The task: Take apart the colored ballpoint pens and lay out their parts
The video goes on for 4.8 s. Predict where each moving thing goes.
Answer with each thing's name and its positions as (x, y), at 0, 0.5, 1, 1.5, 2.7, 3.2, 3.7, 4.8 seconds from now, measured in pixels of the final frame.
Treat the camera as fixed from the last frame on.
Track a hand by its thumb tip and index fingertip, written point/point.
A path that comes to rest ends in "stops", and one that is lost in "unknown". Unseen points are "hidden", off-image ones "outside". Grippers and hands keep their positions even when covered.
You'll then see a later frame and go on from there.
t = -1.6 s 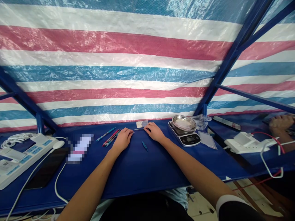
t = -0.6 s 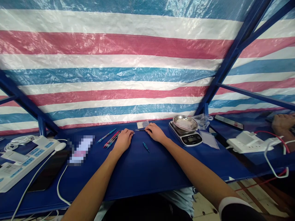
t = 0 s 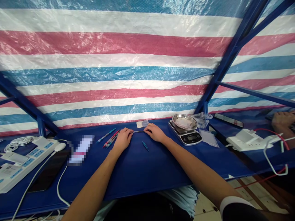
blue pen top: (145, 145) (145, 145) (145, 145) (145, 145) (146, 124) (146, 126) (145, 129) (144, 130)
left hand: (132, 133)/(134, 132) (132, 133)/(134, 132) (132, 133)/(135, 132) (133, 134)/(136, 132) (135, 133)/(137, 131) (137, 135)/(139, 133) (139, 136)/(140, 133) (138, 135)/(136, 131)
right hand: (147, 131)/(144, 133) (146, 132)/(144, 133) (147, 133)/(145, 134) (147, 133)/(145, 134) (146, 127)/(146, 128) (146, 126)/(145, 128) (144, 130)/(143, 131) (147, 125)/(149, 133)

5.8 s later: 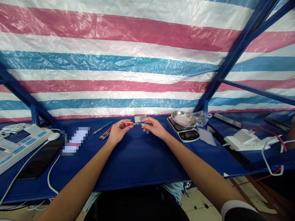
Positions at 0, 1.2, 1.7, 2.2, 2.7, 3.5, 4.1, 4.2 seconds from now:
pen with red grip and clear barrel: (133, 124) (108, 123) (111, 117) (120, 125) (108, 123) (106, 127) (105, 130) (105, 130)
blue pen top: (142, 123) hidden (115, 110) (119, 121) (111, 119) hidden hidden hidden
blue ballpoint pen: (102, 128) (102, 128) (102, 128) (102, 128) (109, 126) (117, 122) (132, 128) (132, 128)
left hand: (133, 126)/(131, 121) (112, 122)/(112, 121) (113, 118)/(113, 114) (124, 125)/(120, 123) (109, 123)/(110, 121) (116, 125)/(117, 121) (131, 130)/(131, 127) (131, 130)/(131, 128)
right hand: (142, 124)/(142, 123) (141, 124)/(142, 127) (141, 126)/(141, 128) (140, 127)/(141, 129) (140, 127)/(141, 130) (140, 127)/(140, 128) stops

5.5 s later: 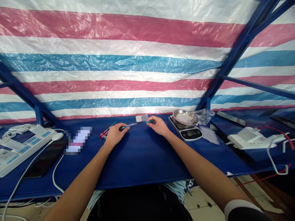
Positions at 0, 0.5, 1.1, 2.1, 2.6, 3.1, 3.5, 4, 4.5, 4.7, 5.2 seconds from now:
pen with red grip and clear barrel: (107, 130) (107, 130) (107, 130) (126, 129) (136, 128) (133, 128) (134, 128) (134, 127) (134, 128) (132, 128) (131, 130)
blue pen top: hidden hidden hidden hidden hidden (143, 125) (143, 126) (143, 126) (144, 126) (144, 125) (149, 121)
blue ballpoint pen: (128, 126) (127, 130) (136, 134) (140, 138) stops
blue pen top: (149, 121) (153, 118) (142, 132) stops
left hand: (129, 128)/(128, 127) (129, 130)/(129, 130) (139, 135)/(140, 133) (110, 126)/(110, 128) (133, 130)/(137, 129) (134, 129)/(133, 129) (134, 129)/(134, 128) (134, 129)/(134, 128) (134, 129)/(134, 128) (133, 128)/(133, 128) (133, 131)/(131, 131)
right hand: (147, 124)/(147, 122) (155, 119)/(153, 119) (142, 135)/(142, 133) (143, 132)/(139, 130) (140, 128)/(140, 128) (143, 127)/(143, 126) (143, 128)/(143, 123) (144, 127)/(144, 127) (144, 127)/(144, 125) (145, 123)/(146, 124) (150, 119)/(151, 120)

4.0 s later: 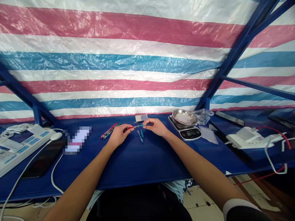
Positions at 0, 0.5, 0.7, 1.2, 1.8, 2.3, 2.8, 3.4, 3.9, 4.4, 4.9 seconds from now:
pen with red grip and clear barrel: (134, 127) (134, 127) (132, 127) (131, 129) (133, 132) (138, 135) (139, 135) stops
blue pen top: (142, 126) (144, 125) (143, 124) (149, 121) (153, 121) (144, 129) (144, 134) stops
red ballpoint pen: (108, 131) (108, 131) (108, 131) (108, 131) (108, 131) (108, 131) (108, 131) (108, 131) (113, 125) (127, 125) (133, 126)
left hand: (134, 128)/(134, 128) (133, 128)/(134, 128) (133, 128)/(133, 128) (133, 131)/(131, 130) (135, 136)/(138, 130) (142, 140)/(141, 129) (142, 140)/(143, 129) (139, 136)/(140, 129) (115, 126)/(114, 122) (126, 127)/(130, 125) (132, 129)/(132, 126)
right hand: (143, 127)/(144, 126) (143, 127)/(143, 124) (145, 123)/(145, 124) (150, 119)/(150, 120) (154, 122)/(154, 120) (144, 131)/(143, 128) (144, 131)/(140, 129) (142, 130)/(141, 130) (142, 130)/(141, 129) (141, 129)/(140, 126) (142, 125)/(141, 126)

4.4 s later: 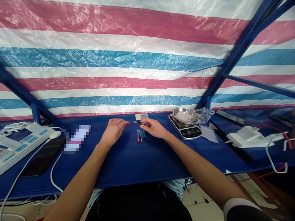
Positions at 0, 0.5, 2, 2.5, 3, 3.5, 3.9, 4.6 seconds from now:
red ballpoint pen: (126, 123) (133, 125) (131, 128) (127, 127) (131, 130) (135, 136) stops
red pen top: hidden hidden (147, 121) (151, 119) (152, 121) (148, 135) stops
teal ballpoint pen: (112, 129) (112, 129) (112, 129) (112, 129) (112, 129) (112, 129) (112, 129) (116, 124)
left hand: (126, 126)/(130, 123) (132, 128)/(132, 125) (134, 129)/(133, 131) (131, 128)/(131, 124) (134, 130)/(135, 127) (132, 127)/(134, 124) (134, 127)/(135, 125) (117, 123)/(116, 119)
right hand: (141, 127)/(140, 124) (142, 124)/(141, 124) (145, 124)/(145, 123) (149, 118)/(150, 119) (152, 123)/(151, 122) (146, 128)/(148, 130) (183, 208)/(183, 217) (184, 172)/(182, 168)

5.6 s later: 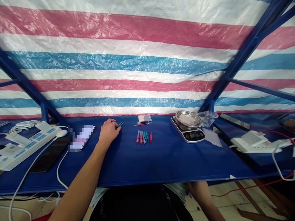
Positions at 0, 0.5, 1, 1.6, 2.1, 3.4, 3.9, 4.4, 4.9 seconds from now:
teal ballpoint pen: (120, 125) (126, 124) (133, 126) (139, 128) (139, 127) (134, 125) (132, 127) (136, 136) (135, 137)
teal pen top: hidden hidden hidden hidden hidden (151, 122) (154, 121) (158, 120) (160, 120)
left hand: (120, 126)/(118, 127) (126, 125)/(125, 126) (134, 128)/(134, 128) (138, 131)/(138, 128) (138, 130)/(137, 127) (134, 127)/(132, 126) (134, 130)/(136, 123) (140, 133)/(140, 129) (135, 129)/(136, 127)
right hand: (187, 176)/(186, 173) (194, 174)/(191, 172) unknown

